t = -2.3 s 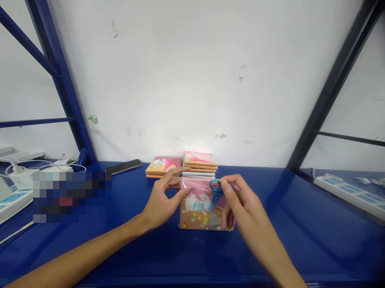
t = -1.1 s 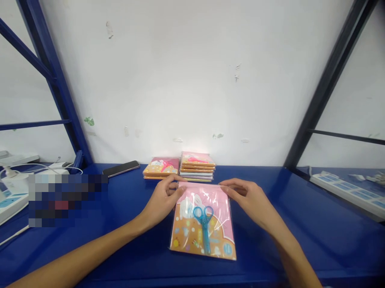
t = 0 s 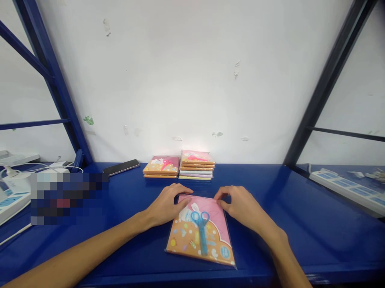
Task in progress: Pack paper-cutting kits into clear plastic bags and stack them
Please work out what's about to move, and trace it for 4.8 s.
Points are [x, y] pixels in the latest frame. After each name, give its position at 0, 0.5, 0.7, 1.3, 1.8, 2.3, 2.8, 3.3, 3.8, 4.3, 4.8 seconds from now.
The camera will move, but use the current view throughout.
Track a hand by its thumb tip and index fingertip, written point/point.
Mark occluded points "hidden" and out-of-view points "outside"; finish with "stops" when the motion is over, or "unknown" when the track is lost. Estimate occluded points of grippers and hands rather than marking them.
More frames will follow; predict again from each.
bagged pink paper-cutting kit: [201, 229] [201, 229] [201, 229] [202, 230] [201, 229] [203, 229] [171, 174] [158, 166] [160, 160] [162, 161] [163, 161]
blue scissors: [202, 228] [202, 228] [202, 228] [203, 228] [202, 226] [203, 230] [172, 172] [159, 165] [161, 161] [164, 161] [165, 161]
left hand: [189, 198]/[193, 194] [192, 201]/[194, 203] [196, 204]/[201, 205] [196, 206]/[201, 205] [190, 197]/[192, 204] [189, 197]/[190, 198] [165, 163]/[164, 160] [144, 156]/[143, 157] [147, 164]/[145, 150] [156, 157]/[154, 154] [159, 171]/[159, 159]
right hand: [223, 200]/[215, 202] [226, 199]/[217, 203] [219, 203]/[206, 204] [226, 205]/[211, 203] [234, 204]/[219, 204] [217, 190]/[217, 196] [224, 176]/[221, 184] [223, 181]/[220, 184] [223, 181]/[221, 185] [221, 183]/[221, 188] [221, 184]/[220, 189]

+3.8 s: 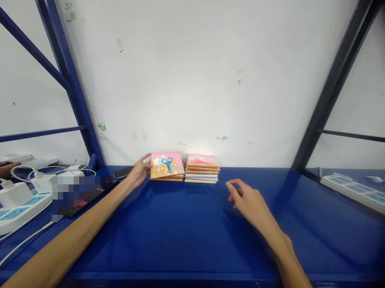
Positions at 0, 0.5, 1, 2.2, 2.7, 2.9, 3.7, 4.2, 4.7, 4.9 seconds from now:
pink scissors: [200, 161] [200, 161] [200, 161] [200, 161] [200, 161] [200, 161] [200, 161] [203, 162] [207, 165] [207, 164]
left hand: [155, 167]/[153, 154] [162, 161]/[161, 158] [166, 174]/[166, 162] [166, 167]/[166, 162] [166, 174]/[169, 161] [169, 177]/[172, 163] [170, 179]/[177, 167] [169, 178]/[178, 174] stops
right hand: [228, 184]/[226, 188] [227, 187]/[226, 191] [226, 188]/[225, 193] [207, 193]/[214, 202] [205, 191]/[212, 202] [205, 191]/[212, 201] [213, 177]/[213, 162] [215, 178]/[215, 166] [223, 165]/[224, 168] [221, 166]/[221, 175]

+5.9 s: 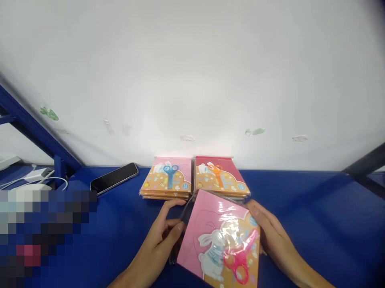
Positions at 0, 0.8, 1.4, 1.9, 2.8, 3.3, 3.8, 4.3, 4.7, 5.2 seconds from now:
pink pumpkin paper stack: [220, 238] [224, 251] [214, 238] [213, 239] outside outside outside [158, 265] stops
rabbit cover card: [233, 247] [236, 255] [227, 248] [227, 250] outside outside outside outside outside outside
pink scissors: [242, 257] [245, 262] [239, 253] [250, 261] hidden hidden outside stops
clear plastic bag: [220, 238] [224, 251] [242, 250] [305, 260] [327, 258] stops
red paper stack: [219, 174] [219, 174] [219, 174] [219, 174] [219, 174] [219, 174] [219, 174] [219, 174] [219, 174] [231, 177]
rabbit cover card: [221, 181] [221, 181] [221, 181] [221, 181] [221, 181] [221, 181] [221, 181] [221, 181] [221, 181] [234, 185]
orange scissors: [217, 174] [217, 174] [217, 174] [217, 174] [217, 174] [217, 174] [217, 174] [217, 174] [217, 174] [230, 177]
clear plastic bag: [220, 175] [220, 175] [220, 175] [220, 175] [220, 175] [220, 175] [220, 175] [220, 175] [220, 175] [231, 178]
left hand: [184, 221]/[184, 205] [197, 233]/[193, 233] [189, 223]/[183, 229] [189, 223]/[181, 225] outside/[174, 283] outside/[160, 264] outside/[90, 264] [131, 255]/[134, 236] [109, 262]/[120, 247] [104, 271]/[118, 258]
right hand: [247, 207]/[246, 223] [247, 207]/[239, 218] [253, 201]/[246, 214] [298, 205]/[288, 213] outside/[238, 285] outside outside/[303, 279] [321, 281]/[299, 257] [300, 244]/[283, 224] [248, 177]/[252, 185]

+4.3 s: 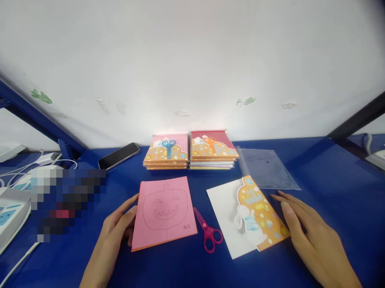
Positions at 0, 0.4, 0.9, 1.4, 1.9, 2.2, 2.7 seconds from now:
rabbit cover card: [248, 215] [250, 228] stops
red paper stack: [212, 144] [212, 144] [222, 145] [241, 233] [247, 243] [237, 229] [209, 204]
rabbit cover card: [214, 149] [214, 149] [224, 152] [259, 250] [269, 258] [257, 237] [226, 205]
orange scissors: [211, 144] [211, 144] [221, 146] [247, 235] [258, 245] [241, 221] [217, 201]
clear plastic bag: [213, 145] [213, 145] [223, 146] [242, 233] [248, 243] [242, 231] [277, 200]
left hand: [142, 204]/[143, 196] [126, 210]/[133, 203] [123, 215]/[133, 210] [192, 229]/[183, 206] [190, 227]/[193, 219] [202, 223]/[200, 211] [193, 214]/[189, 201]
right hand: [285, 208]/[274, 199] [270, 183]/[262, 174] [236, 143]/[240, 151] [259, 185]/[263, 195] [253, 189]/[259, 203] [256, 178]/[240, 190] [281, 181]/[268, 181]

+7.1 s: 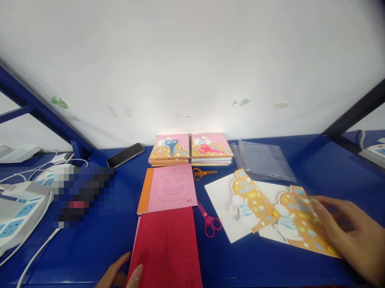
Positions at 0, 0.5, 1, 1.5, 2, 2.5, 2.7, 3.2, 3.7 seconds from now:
right hand: [313, 207]/[309, 204] [321, 204]/[317, 203] [317, 203]/[312, 203] [316, 202]/[310, 202] [315, 201]/[308, 199] [314, 200]/[304, 196] [317, 201]/[305, 196] [327, 204]/[317, 220] [318, 201]/[314, 217]

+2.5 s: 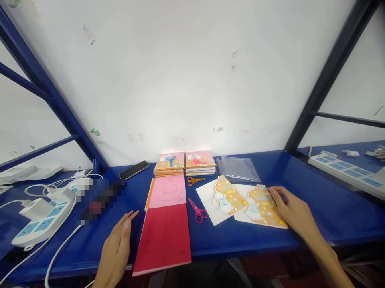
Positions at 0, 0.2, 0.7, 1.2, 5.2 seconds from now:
left hand: [129, 219]/[137, 213] [126, 219]/[137, 212] [128, 224]/[139, 215] [126, 227]/[140, 217] unknown
right hand: [270, 190]/[268, 191] [272, 191]/[268, 190] [275, 190]/[276, 206] [272, 191]/[276, 205] [272, 184]/[275, 182]

